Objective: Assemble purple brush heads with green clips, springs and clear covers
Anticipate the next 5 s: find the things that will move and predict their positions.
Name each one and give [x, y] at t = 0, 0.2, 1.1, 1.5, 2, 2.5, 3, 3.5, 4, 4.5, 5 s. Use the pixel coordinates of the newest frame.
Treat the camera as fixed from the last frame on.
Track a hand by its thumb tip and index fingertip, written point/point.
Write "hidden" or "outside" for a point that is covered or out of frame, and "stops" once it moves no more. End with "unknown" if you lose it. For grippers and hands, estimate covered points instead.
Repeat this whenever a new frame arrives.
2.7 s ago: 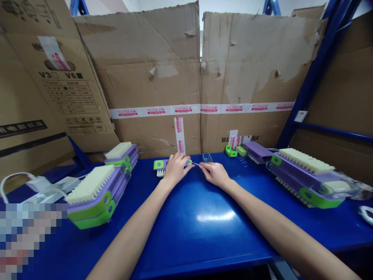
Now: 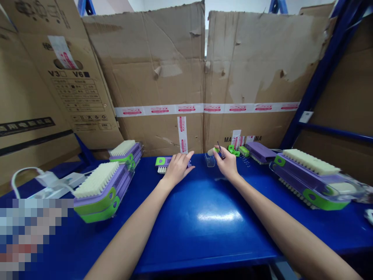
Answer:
purple brush head with white bristles: [170, 164] [170, 164] [169, 164] [169, 163] [169, 163] [169, 163] [169, 163] [171, 161] [174, 160] [180, 161] [179, 159]
clear plastic cover: [210, 160] [210, 160] [207, 164] [201, 170] [199, 169] [200, 170] [201, 168] [203, 169] [201, 169] [210, 160] [210, 160]
small cream and green roller: [216, 149] [212, 155] [208, 159] [202, 164] [203, 164] [204, 164] [201, 168] [202, 168] [201, 169] [210, 159] [210, 159]
thin metal pry tool: [221, 151] [215, 155] [211, 158] [202, 161] [203, 162] [204, 163] [203, 161] [219, 159] [228, 162] stops
left hand: [194, 166]/[193, 152] [194, 166]/[193, 153] [194, 167]/[194, 156] [199, 174]/[194, 165] [203, 172]/[198, 166] [203, 172]/[198, 167] [200, 172]/[196, 163] [187, 166]/[182, 152] [182, 168]/[177, 151] [186, 170]/[186, 154] [181, 166]/[172, 151]
right hand: [214, 152]/[213, 147] [212, 157]/[209, 152] [207, 162]/[206, 157] [199, 166]/[200, 164] [199, 166]/[197, 161] [199, 165]/[197, 159] [205, 163]/[204, 156] [219, 160]/[219, 153] [196, 174]/[196, 162] [212, 164]/[211, 157] [208, 160]/[208, 153]

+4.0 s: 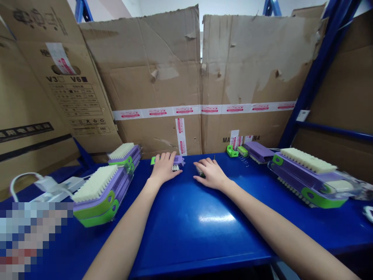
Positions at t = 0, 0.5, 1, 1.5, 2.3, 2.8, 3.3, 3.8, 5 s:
purple brush head with white bristles: [173, 162] [179, 163] [178, 160] [187, 159] [198, 158] [204, 150] [207, 154] [211, 153] [201, 156]
green U-shaped end clip: [153, 161] [161, 161] [163, 158] [175, 159] [192, 160] [197, 161] [203, 162] [203, 162] [191, 159]
clear plastic cover: [200, 170] [209, 161] [209, 161] hidden hidden hidden hidden hidden hidden
small cream and green roller: [200, 170] [209, 160] [209, 160] hidden hidden hidden hidden hidden hidden
left hand: [181, 169]/[176, 153] [185, 171]/[185, 155] [181, 167]/[171, 152] [184, 168]/[178, 155] [191, 164]/[195, 154] [190, 161]/[184, 148] [196, 169]/[192, 153] [198, 172]/[195, 154] [193, 163]/[185, 149]
right hand: [195, 175]/[195, 163] [211, 165]/[210, 158] [207, 161]/[207, 154] [204, 164]/[203, 155] [201, 166]/[201, 149] [202, 156]/[203, 152] [211, 150]/[205, 151] [213, 149]/[209, 150] [209, 162]/[203, 151]

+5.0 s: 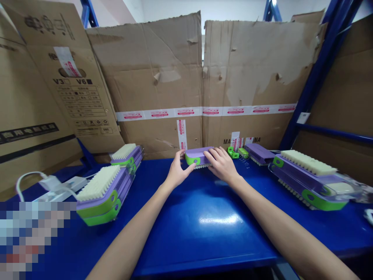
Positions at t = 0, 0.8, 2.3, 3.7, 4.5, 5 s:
green U-shaped end clip: [192, 160] [191, 160] [180, 168] stops
left hand: [195, 164]/[186, 150] [197, 162]/[187, 149] [188, 166]/[184, 163] [154, 152]/[154, 154] [159, 153]/[159, 154] [159, 153]/[159, 154]
right hand: [210, 163]/[204, 152] [208, 162]/[203, 152] [212, 163]/[206, 153] [206, 166]/[205, 151] [167, 250]/[158, 226] unknown

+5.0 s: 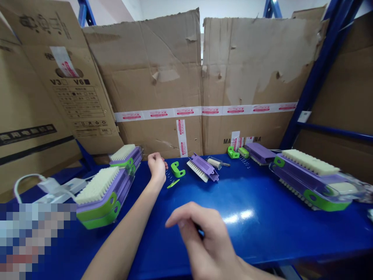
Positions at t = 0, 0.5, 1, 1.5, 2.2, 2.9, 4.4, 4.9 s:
purple brush head with white bristles: [202, 168] [202, 168] [202, 168] [202, 168] [198, 165] [202, 165] [259, 145] [259, 145]
flat green slotted plate: [173, 184] [188, 177] hidden hidden [197, 194] stops
left hand: [159, 155]/[158, 156] [170, 156]/[168, 154] [191, 160]/[189, 156] [189, 155]/[187, 166] unknown

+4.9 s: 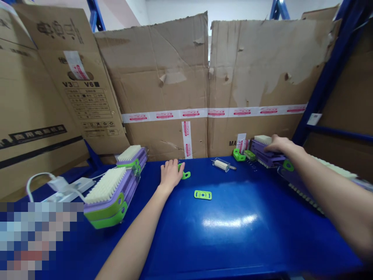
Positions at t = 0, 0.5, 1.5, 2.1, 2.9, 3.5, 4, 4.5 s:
clear plastic cover: [221, 165] [221, 165] [222, 166] [243, 174] [258, 181] [270, 177] [267, 173] [264, 168]
small cream and green roller: [221, 165] [221, 165] [222, 166] [242, 173] [258, 180] [270, 177] [267, 172] [264, 167]

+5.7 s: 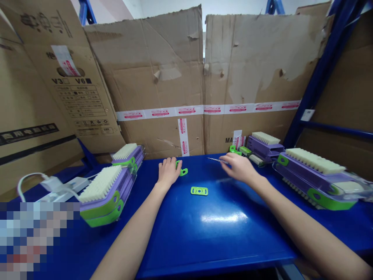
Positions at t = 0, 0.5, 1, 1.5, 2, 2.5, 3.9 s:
green U-shaped end clip: [183, 170] [188, 172] [191, 174] [187, 171] [187, 171] [186, 171] [212, 165]
small metal coil spring: hidden [199, 163] [203, 167] hidden hidden hidden [248, 163]
left hand: [180, 161]/[176, 162] [186, 169]/[193, 165] [200, 175]/[199, 172] [194, 170]/[192, 169] [194, 169]/[192, 169] [194, 168]/[192, 169] [205, 199]/[203, 191]
right hand: [222, 162]/[220, 160] [213, 172]/[207, 161] [211, 169]/[206, 165] [246, 152]/[249, 151] [243, 157]/[245, 153] [246, 157]/[247, 156] [213, 172]/[214, 170]

